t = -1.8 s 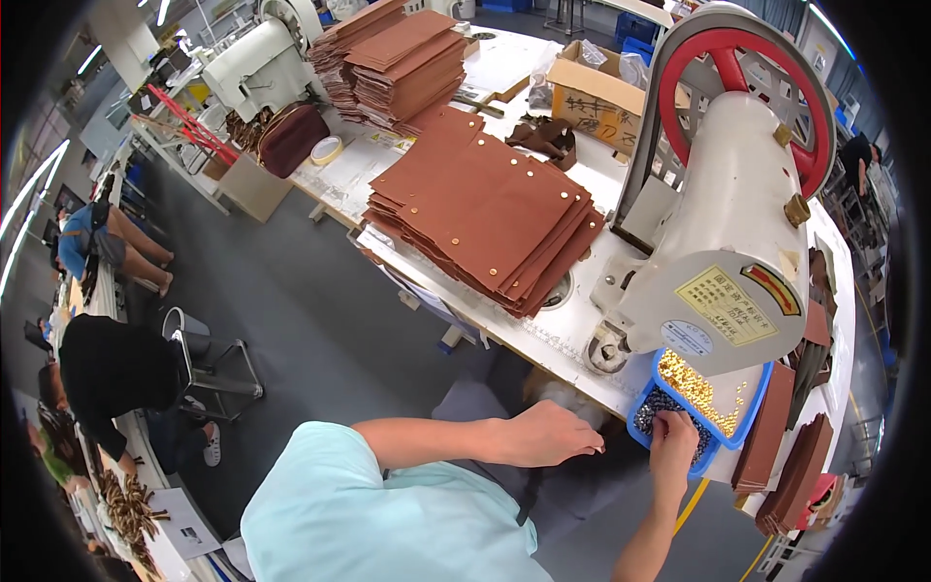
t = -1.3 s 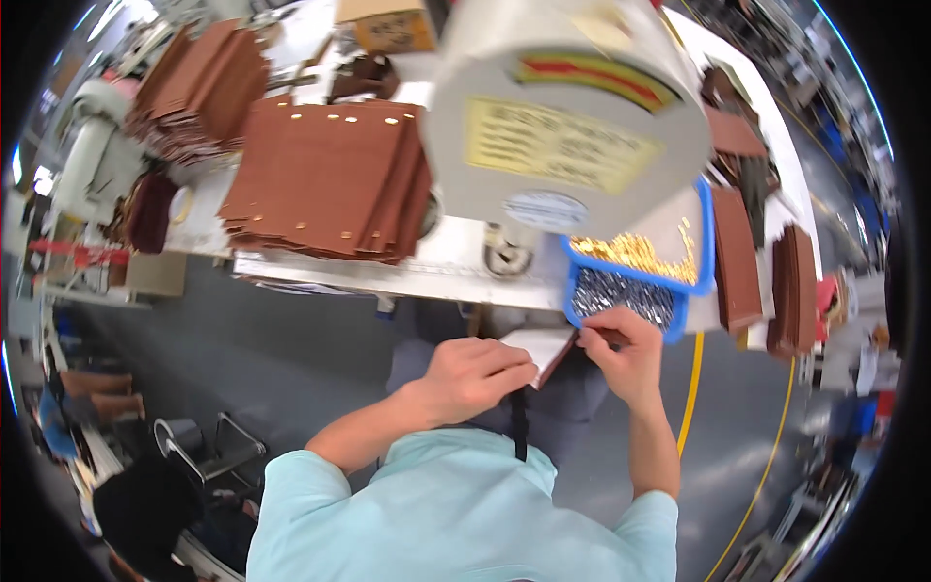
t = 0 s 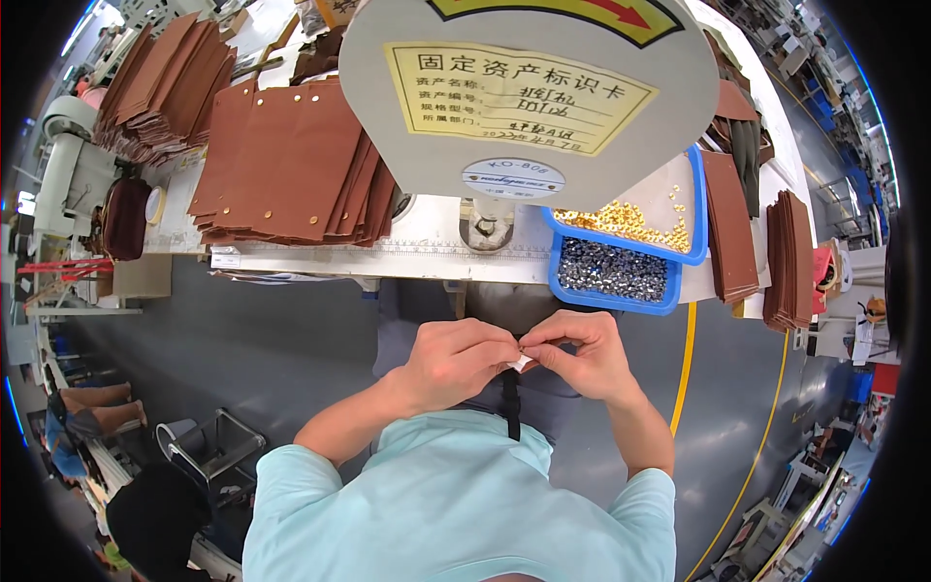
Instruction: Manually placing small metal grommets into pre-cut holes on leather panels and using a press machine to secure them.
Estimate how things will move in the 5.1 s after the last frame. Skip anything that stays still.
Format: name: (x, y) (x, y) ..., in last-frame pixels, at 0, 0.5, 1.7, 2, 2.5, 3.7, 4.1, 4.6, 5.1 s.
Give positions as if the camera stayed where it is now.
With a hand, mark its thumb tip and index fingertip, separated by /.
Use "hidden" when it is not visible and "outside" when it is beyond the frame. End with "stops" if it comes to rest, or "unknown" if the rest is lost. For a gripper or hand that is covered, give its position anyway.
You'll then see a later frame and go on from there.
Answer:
brown leather panel: (519, 364) (521, 345) (490, 368) (485, 371) (531, 338) (520, 337) (519, 344) (524, 340) (526, 353)
left hand: (508, 361)/(515, 354) (518, 361)/(523, 359) (505, 395)/(508, 344) (492, 387)/(498, 347) (438, 331)/(440, 317) (509, 315)/(520, 301) (514, 318)/(524, 303) (513, 310)/(518, 291) (529, 288)/(540, 279)
right hand: (532, 351)/(524, 343) (536, 363)/(532, 339) (502, 377)/(505, 365) (485, 393)/(489, 354) (601, 341)/(601, 332) (634, 205)/(627, 202) (641, 202)/(641, 201) (672, 195)/(671, 192) (578, 279)/(575, 275)

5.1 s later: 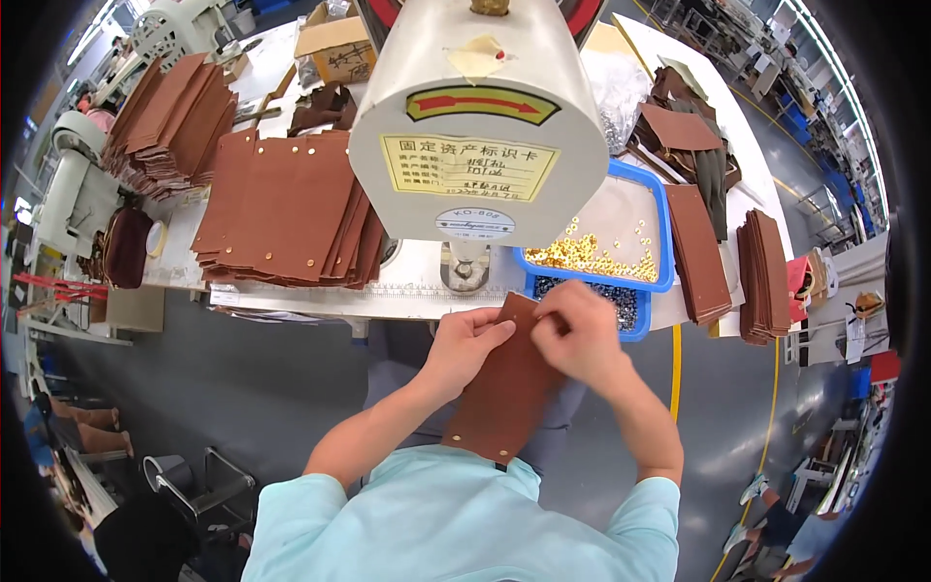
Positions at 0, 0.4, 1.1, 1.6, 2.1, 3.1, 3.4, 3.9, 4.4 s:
brown leather panel: (506, 384) (507, 399) (533, 383) (521, 384) (520, 389) (541, 374) (539, 378) (514, 396) (528, 406)
left hand: (506, 324)/(517, 316) (514, 339)/(529, 332) (528, 351)/(540, 336) (520, 365)/(521, 351) (527, 351)/(526, 339) (551, 357)/(545, 345) (531, 384)/(526, 375) (505, 400)/(507, 395) (515, 397)/(505, 395)
right hand: (551, 312)/(548, 309) (535, 346)/(533, 337) (547, 342)/(554, 319) (538, 343)/(546, 337) (611, 285)/(612, 275) (603, 292)/(604, 280) (569, 342)/(566, 338) (526, 390)/(523, 388) (546, 384)/(544, 378)

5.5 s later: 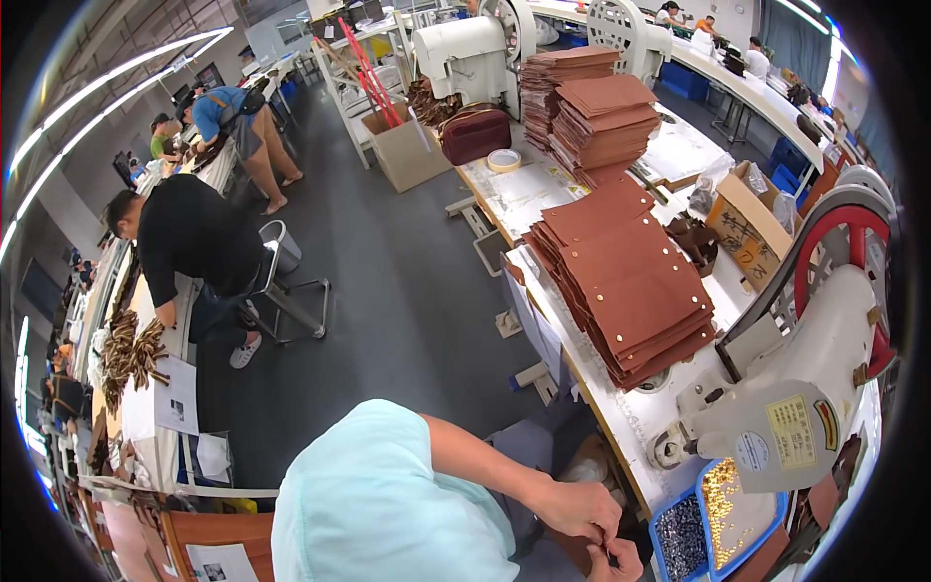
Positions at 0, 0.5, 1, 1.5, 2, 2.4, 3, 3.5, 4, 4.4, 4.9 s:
brown leather panel: (585, 550) (595, 549) (607, 528) (605, 514) (606, 523) (613, 519) (619, 529) (621, 522) stops
left hand: (594, 545)/(600, 543) (583, 557)/(602, 546) (593, 514)/(625, 519) (611, 496)/(632, 483) (614, 513)/(633, 509) (605, 524)/(625, 517) (594, 530)/(602, 533) stops
right hand: (589, 548)/(605, 541) (594, 547)/(603, 543) (718, 546)/(729, 541) (729, 528)/(730, 524) (625, 526)/(636, 523) (620, 529)/(628, 526) (673, 526)/(679, 520) (612, 542)/(612, 535) stops

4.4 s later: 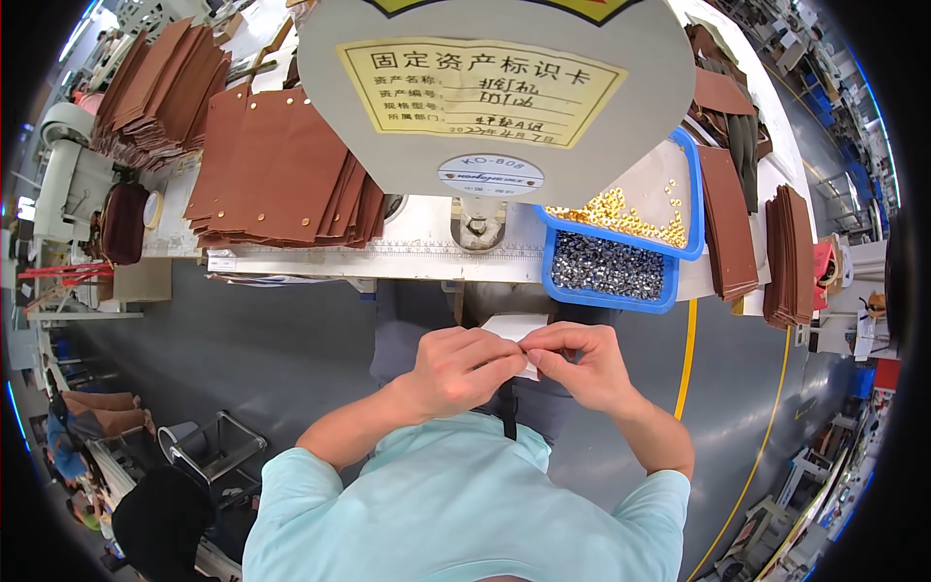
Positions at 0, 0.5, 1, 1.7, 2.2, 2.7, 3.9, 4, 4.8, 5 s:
brown leather panel: (515, 332) (516, 335) (514, 334) (518, 343) (523, 363) (523, 327) (230, 163) stops
brown leather panel: (727, 218) (727, 218) (727, 218) (727, 218) (727, 218) (727, 218) (727, 218) (727, 218) (730, 208) (778, 218)
left hand: (508, 362)/(515, 360) (509, 361)/(514, 358) (509, 362)/(514, 359) (524, 362)/(526, 332) (493, 354)/(503, 328) (445, 343)/(430, 318) (201, 202)/(195, 180) (216, 200)/(211, 183) (309, 264)/(302, 252) (458, 344)/(468, 336)
right hand: (532, 355)/(522, 346) (537, 357)/(523, 345) (533, 355)/(521, 347) (538, 351)/(527, 343) (602, 281)/(606, 258) (624, 206)/(625, 202) (715, 210)/(723, 198) (727, 221)/(749, 202) (709, 226)/(734, 204) (754, 231)/(758, 229)

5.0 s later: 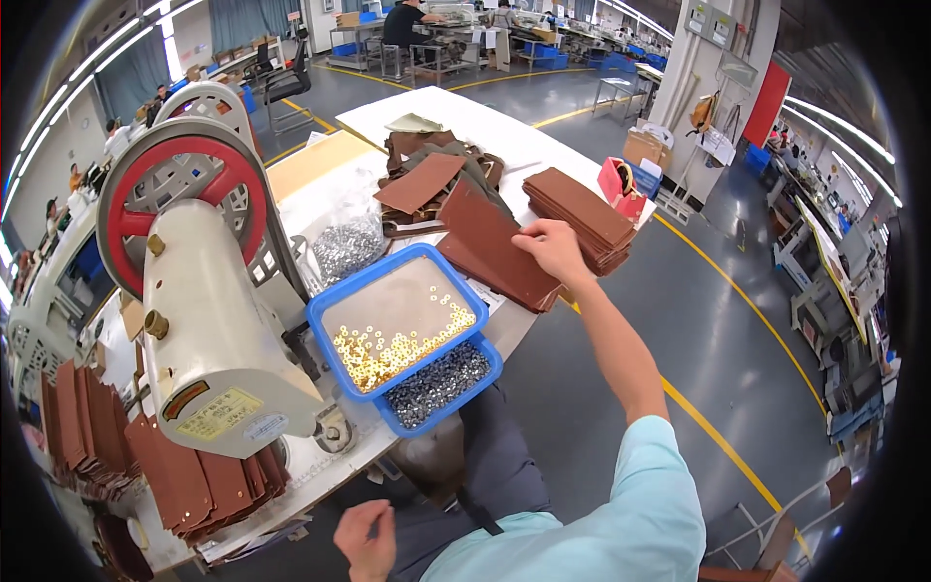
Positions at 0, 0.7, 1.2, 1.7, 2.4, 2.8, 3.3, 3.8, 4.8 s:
brown leather panel: (492, 237) (421, 490) (407, 499) (383, 505) (387, 492) (392, 471) (396, 484) (398, 492) (399, 496)
left hand: (386, 510)/(385, 502) (415, 486)/(416, 474) (386, 475)/(394, 459) (403, 467)/(399, 444) (413, 469)/(409, 449) (414, 470)/(407, 462) (417, 488)/(414, 485) (423, 496)/(415, 489) (436, 495)/(417, 485)
right hand: (519, 243)/(524, 236) (445, 372)/(440, 362) (425, 315)/(428, 313) (415, 449)/(405, 444) (422, 454)/(416, 445) (430, 392)/(419, 385) (427, 396)/(421, 391) (433, 475)/(424, 471) (442, 481)/(425, 479)

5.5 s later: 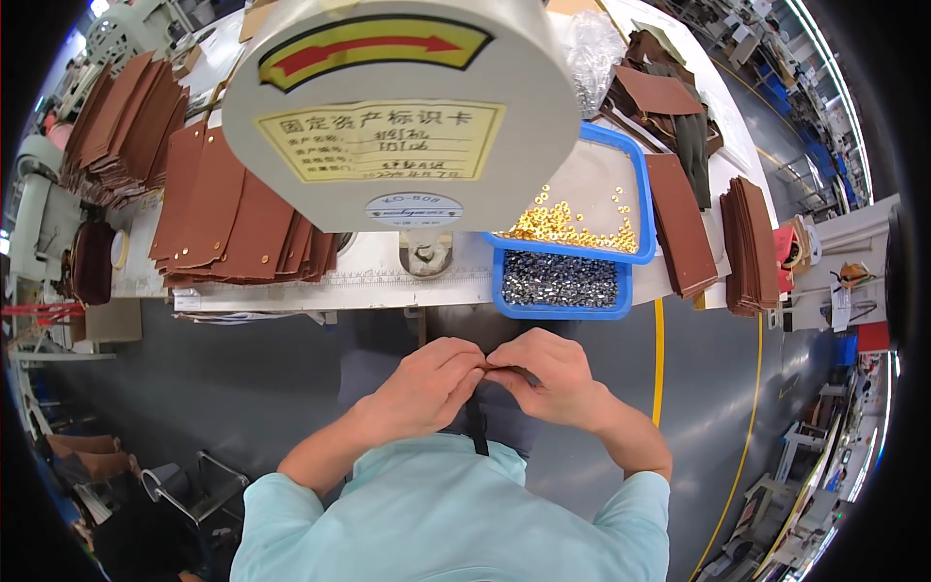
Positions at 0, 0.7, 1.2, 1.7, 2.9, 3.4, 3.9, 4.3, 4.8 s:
brown leather panel: (489, 372) (482, 372) (489, 365) (473, 353) (470, 370) (487, 349) (493, 361) (485, 366) (477, 382)
left hand: (483, 386)/(484, 363) (494, 396)/(494, 361) (474, 359)/(474, 339) (442, 328)/(442, 327) (475, 372)/(484, 341) (468, 378)/(480, 369) (464, 384)/(461, 391) (468, 394)/(469, 390) (471, 398)/(462, 403)
right hand: (495, 373)/(495, 361) (494, 369)/(503, 375) (583, 225)/(585, 213) (584, 205)/(586, 201) (488, 369)/(490, 349) (551, 279)/(549, 270) (560, 280)/(558, 269) (526, 342)/(522, 334) (500, 392)/(493, 389)

